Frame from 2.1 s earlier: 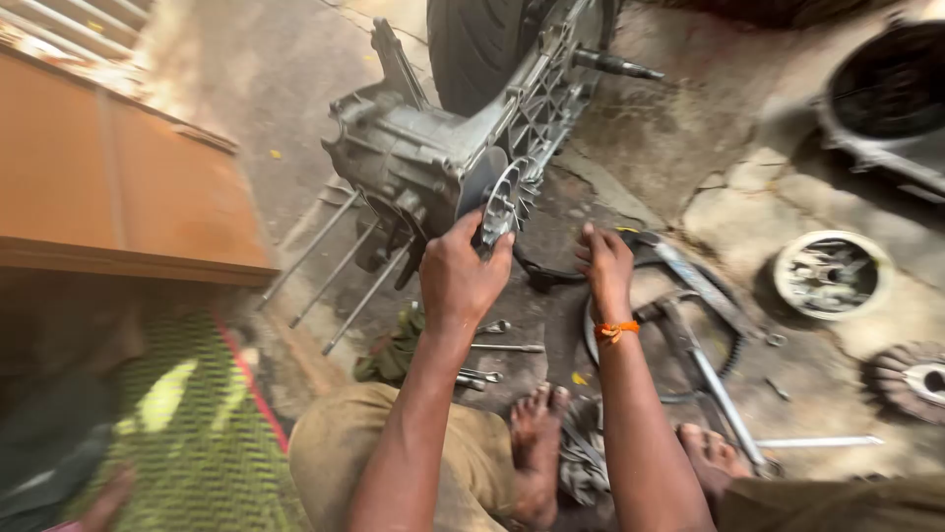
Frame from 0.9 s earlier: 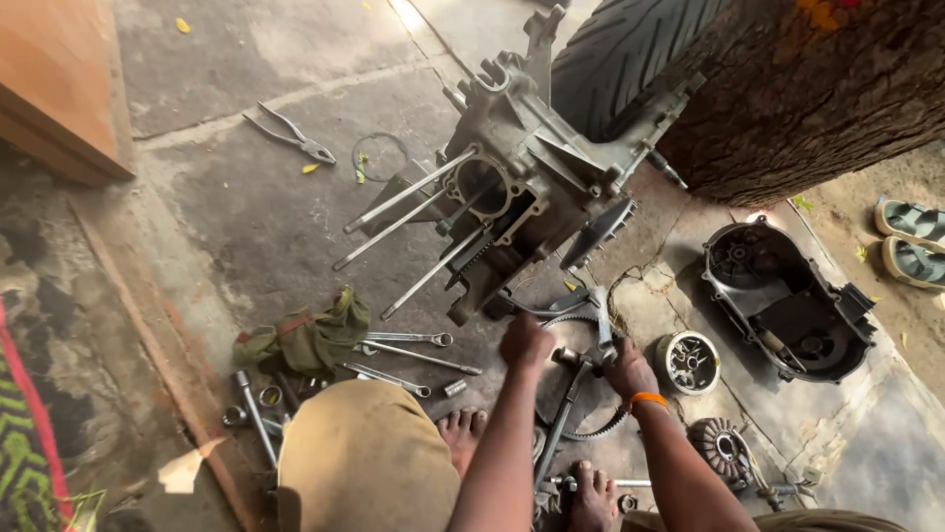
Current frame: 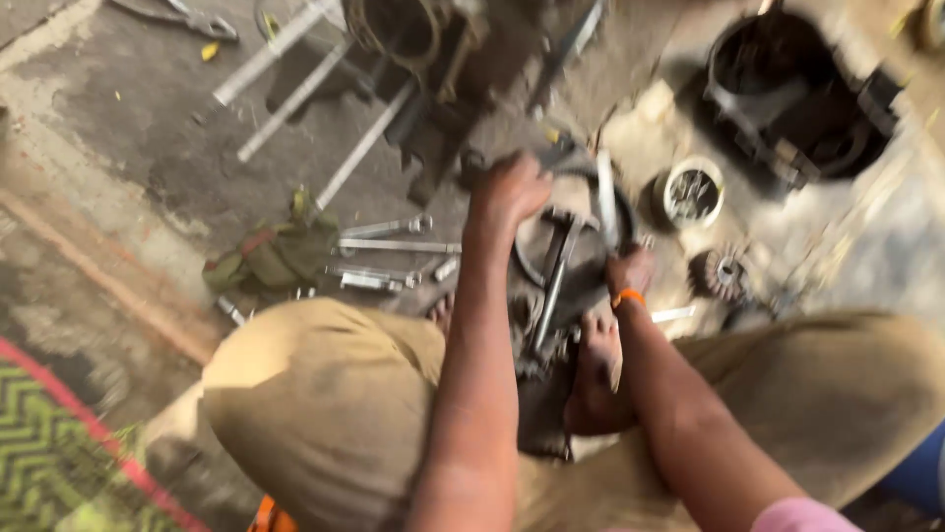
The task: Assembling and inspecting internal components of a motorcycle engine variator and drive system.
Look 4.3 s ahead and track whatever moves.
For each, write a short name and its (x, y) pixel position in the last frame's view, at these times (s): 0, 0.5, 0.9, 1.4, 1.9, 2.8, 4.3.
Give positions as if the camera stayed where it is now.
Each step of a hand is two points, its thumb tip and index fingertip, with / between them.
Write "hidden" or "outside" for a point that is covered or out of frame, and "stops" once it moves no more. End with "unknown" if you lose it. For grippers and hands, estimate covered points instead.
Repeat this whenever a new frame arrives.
long steel ring spanner: (375, 275) (375, 275) (391, 315) (449, 289) (558, 194) (591, 148) (565, 96)
pulley holder tool with curved black jaw and flat steel handle: (602, 174) (623, 218) stops
left hand: (549, 172)/(530, 172) (465, 211)/(429, 217) (401, 249)/(369, 249) (422, 217)/(396, 225) (584, 271)/(545, 224) (552, 206)/(545, 191) (521, 180)/(504, 182)
right hand: (613, 250)/(629, 244) (493, 316)/(496, 310) (427, 321)/(416, 302) (493, 306)/(488, 307) (538, 307)/(542, 284) (651, 123)/(626, 102) (613, 26)/(610, 16)

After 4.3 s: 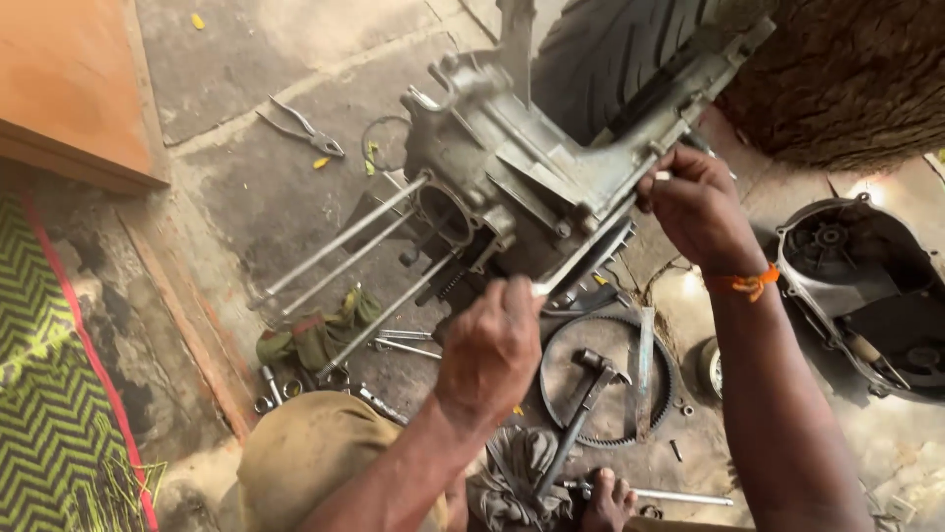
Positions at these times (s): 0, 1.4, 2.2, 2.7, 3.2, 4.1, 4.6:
long steel ring spanner: (594, 241) hidden (536, 424) stops
left hand: (543, 299)/(527, 297) (584, 329)/(560, 333) (573, 241)/(555, 173) (586, 242)/(565, 168) (432, 233)/(411, 215) (396, 227)/(394, 208) (405, 231)/(399, 210)
right hand: (652, 181)/(650, 174) (525, 389)/(536, 372) (547, 294)/(623, 213) (558, 281)/(615, 196) (543, 273)/(606, 191) (538, 282)/(619, 193) (534, 293)/(621, 215)

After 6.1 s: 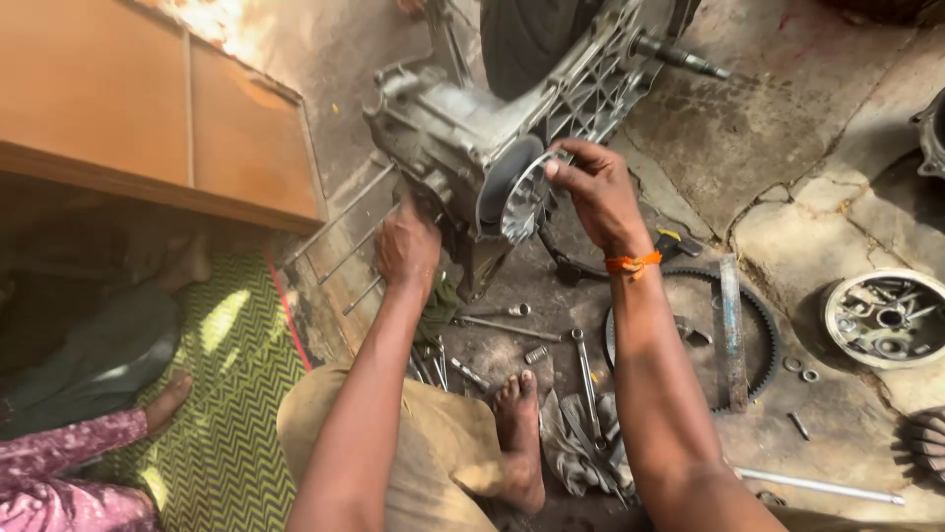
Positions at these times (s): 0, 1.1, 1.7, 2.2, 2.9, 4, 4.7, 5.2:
right hand: (551, 169)/(548, 151) (538, 189)/(554, 133) (495, 230)/(548, 145) (494, 228)/(555, 145) (491, 247)/(525, 143) (499, 248)/(527, 154) (503, 250)/(524, 160) (547, 187)/(579, 114)

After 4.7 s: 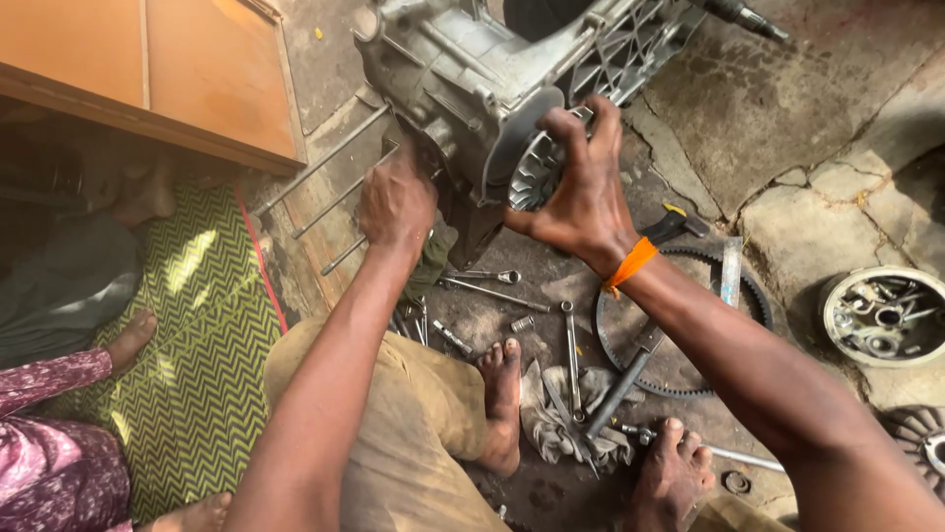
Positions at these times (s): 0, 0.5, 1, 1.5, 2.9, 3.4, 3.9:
finned variator pulley plate: (542, 166) (552, 160) (547, 162) (551, 163) (553, 159) (559, 205) (558, 172)
left hand: (413, 174)/(410, 148) (420, 180)/(408, 142) (416, 171)/(413, 149) (412, 169)/(413, 152) (424, 161)/(419, 155) (415, 198)/(408, 166) (433, 188)/(407, 168)
right hand: (509, 214)/(548, 111) (572, 146)/(617, 62) (586, 121)/(572, 110) (584, 135)/(574, 115) (646, 99)/(619, 97) (622, 159)/(604, 156) (603, 143)/(579, 140)

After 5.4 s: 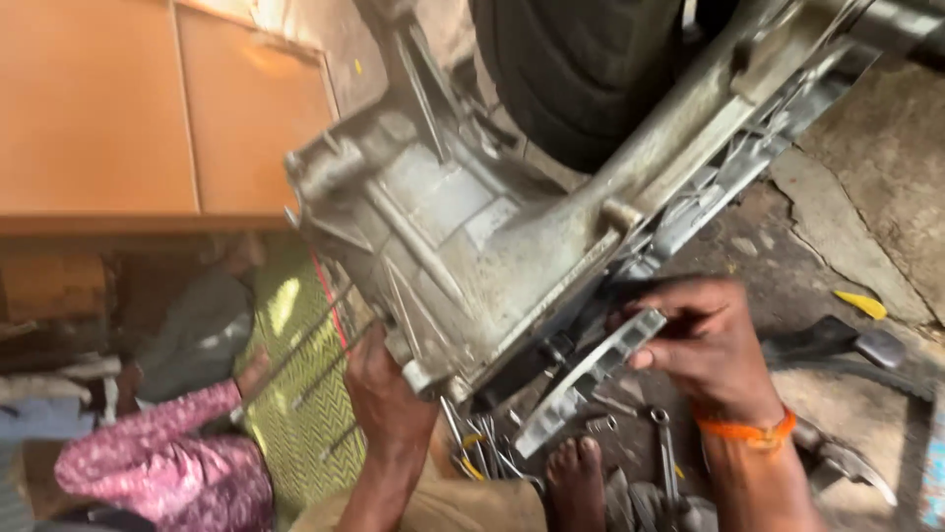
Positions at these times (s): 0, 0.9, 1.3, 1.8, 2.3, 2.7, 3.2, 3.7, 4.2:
finned variator pulley plate: (591, 381) (644, 287) (685, 245) (687, 253) (676, 252) (679, 260) (676, 265) stops
left hand: (443, 360)/(377, 318) (509, 528)/(464, 478) (538, 434)/(543, 393) (561, 431)/(550, 395) (575, 449)/(560, 408) (568, 454)/(553, 411) (561, 452)/(547, 408) (562, 452)/(542, 405) (548, 454)/(503, 392)
right hand: (639, 349)/(637, 309) (630, 331)/(620, 315) (649, 315)/(631, 302) (660, 337)/(636, 304) (654, 336)/(637, 283) (637, 367)/(632, 302) (634, 391)/(609, 312) (636, 398)/(607, 324) (645, 393)/(601, 318)

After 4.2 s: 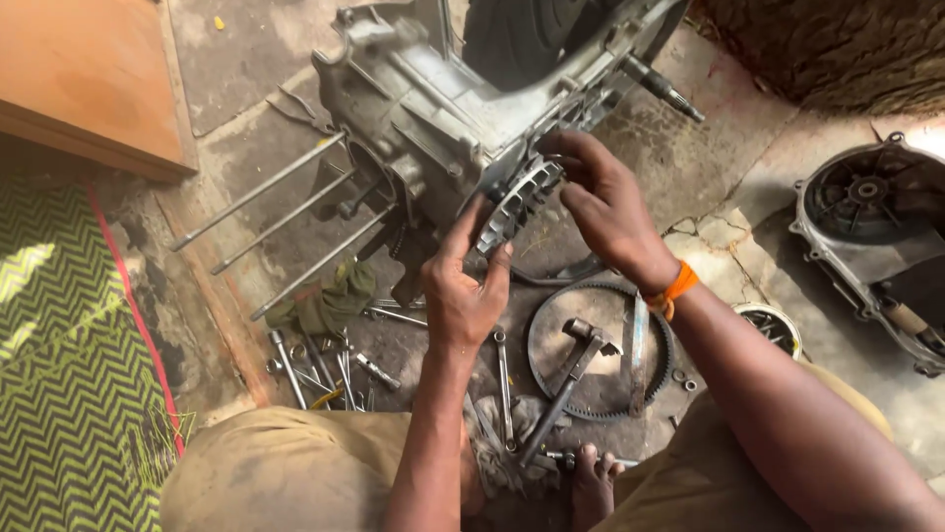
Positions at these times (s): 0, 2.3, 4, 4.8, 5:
finned variator pulley plate: (520, 204) (574, 232) stops
left hand: (505, 242)/(480, 193) (374, 422)/(367, 424) unknown
right hand: (567, 190)/(546, 143) (717, 272)/(697, 239) (599, 404)/(588, 398) (584, 388)/(565, 375) (573, 379)/(560, 368)

